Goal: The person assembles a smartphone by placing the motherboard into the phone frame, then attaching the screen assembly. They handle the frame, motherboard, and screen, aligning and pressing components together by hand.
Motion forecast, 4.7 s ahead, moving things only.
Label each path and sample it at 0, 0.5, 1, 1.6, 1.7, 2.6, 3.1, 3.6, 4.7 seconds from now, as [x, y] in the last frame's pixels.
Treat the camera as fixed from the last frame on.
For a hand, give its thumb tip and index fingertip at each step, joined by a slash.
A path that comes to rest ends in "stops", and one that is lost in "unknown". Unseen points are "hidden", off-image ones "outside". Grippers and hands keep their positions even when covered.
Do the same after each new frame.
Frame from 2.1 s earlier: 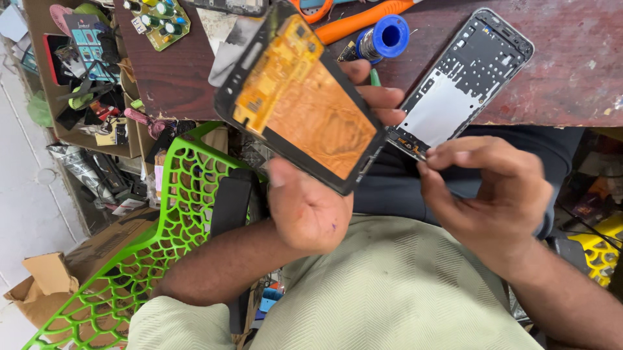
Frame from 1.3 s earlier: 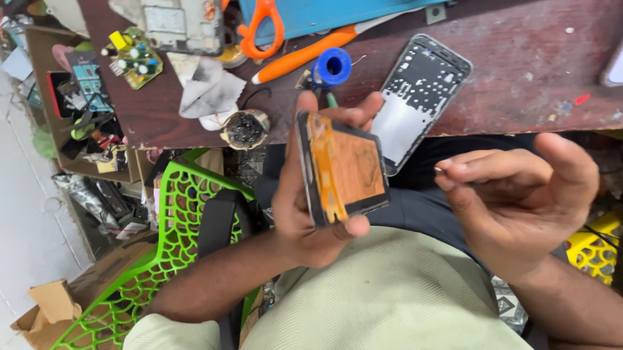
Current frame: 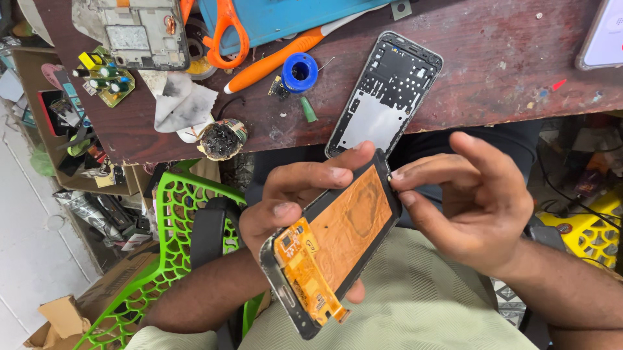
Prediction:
phone screen assembly with copper backing: [333, 238] [326, 239] [354, 267] [358, 280] [352, 277] [326, 262] [348, 276] [341, 264] [374, 281]
left hand: [362, 298]/[296, 212] [363, 298]/[283, 225] [380, 314]/[313, 273] [372, 333]/[322, 285] [373, 335]/[316, 280] [355, 322]/[291, 245] [368, 329]/[310, 287] [367, 325]/[306, 265] [382, 323]/[368, 288]
right hand: [409, 198]/[461, 126] [416, 200]/[460, 139] [410, 203]/[423, 107] [408, 220]/[390, 142] [412, 217]/[389, 148] [398, 213]/[397, 189] [405, 215]/[394, 168] [396, 213]/[394, 182] [398, 232]/[392, 248]

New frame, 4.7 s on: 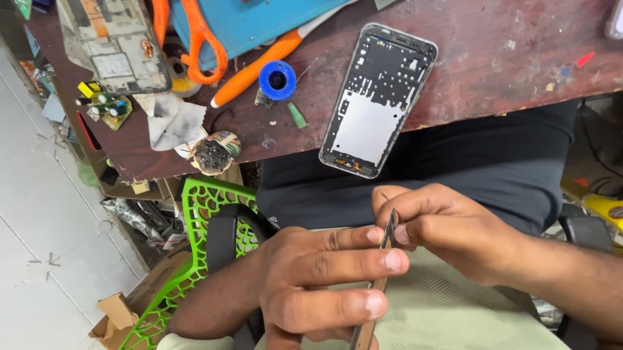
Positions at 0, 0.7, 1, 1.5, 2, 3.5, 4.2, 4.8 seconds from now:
phone screen assembly with copper backing: [376, 290] [382, 290] [375, 288] [380, 285] [380, 282] [488, 113] [476, 169] [462, 216]
left hand: [383, 336]/[363, 301] outside/[375, 311] [377, 337]/[370, 302] outside/[376, 303] outside/[377, 301] [400, 247]/[385, 203] [378, 215]/[388, 190] [369, 212]/[375, 202]
right hand: [404, 235]/[398, 252] [391, 236]/[390, 252] [396, 234]/[389, 252] [390, 236]/[388, 250] [397, 228]/[389, 246] [467, 172]/[448, 180] [425, 208]/[421, 191] [391, 220]/[386, 191]

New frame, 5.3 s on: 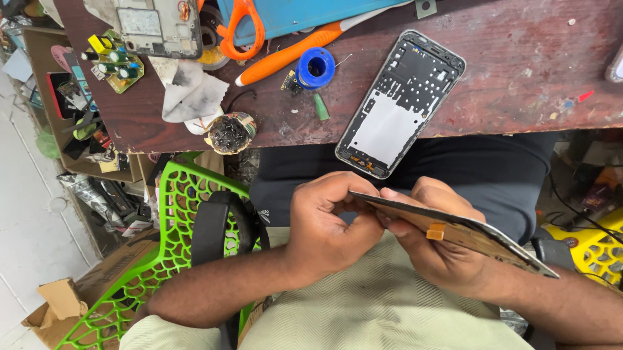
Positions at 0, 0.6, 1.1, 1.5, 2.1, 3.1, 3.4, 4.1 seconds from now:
phone screen assembly with copper backing: [453, 231] [463, 207] [467, 129] [483, 147] [503, 123] [486, 150] [504, 118] [477, 209]
left hand: [375, 209]/[377, 205] [375, 210]/[385, 200] [389, 224]/[399, 210] [394, 213]/[401, 197] [409, 224]/[390, 226] [399, 211]/[401, 201] [417, 234]/[412, 228] [367, 282]/[371, 176]
right hand: [386, 223]/[386, 192] [406, 223]/[399, 205] [448, 179]/[427, 184] [445, 195]/[430, 194] [490, 176]/[468, 190] [454, 193]/[440, 198] [482, 166]/[460, 164] [446, 268]/[424, 259]

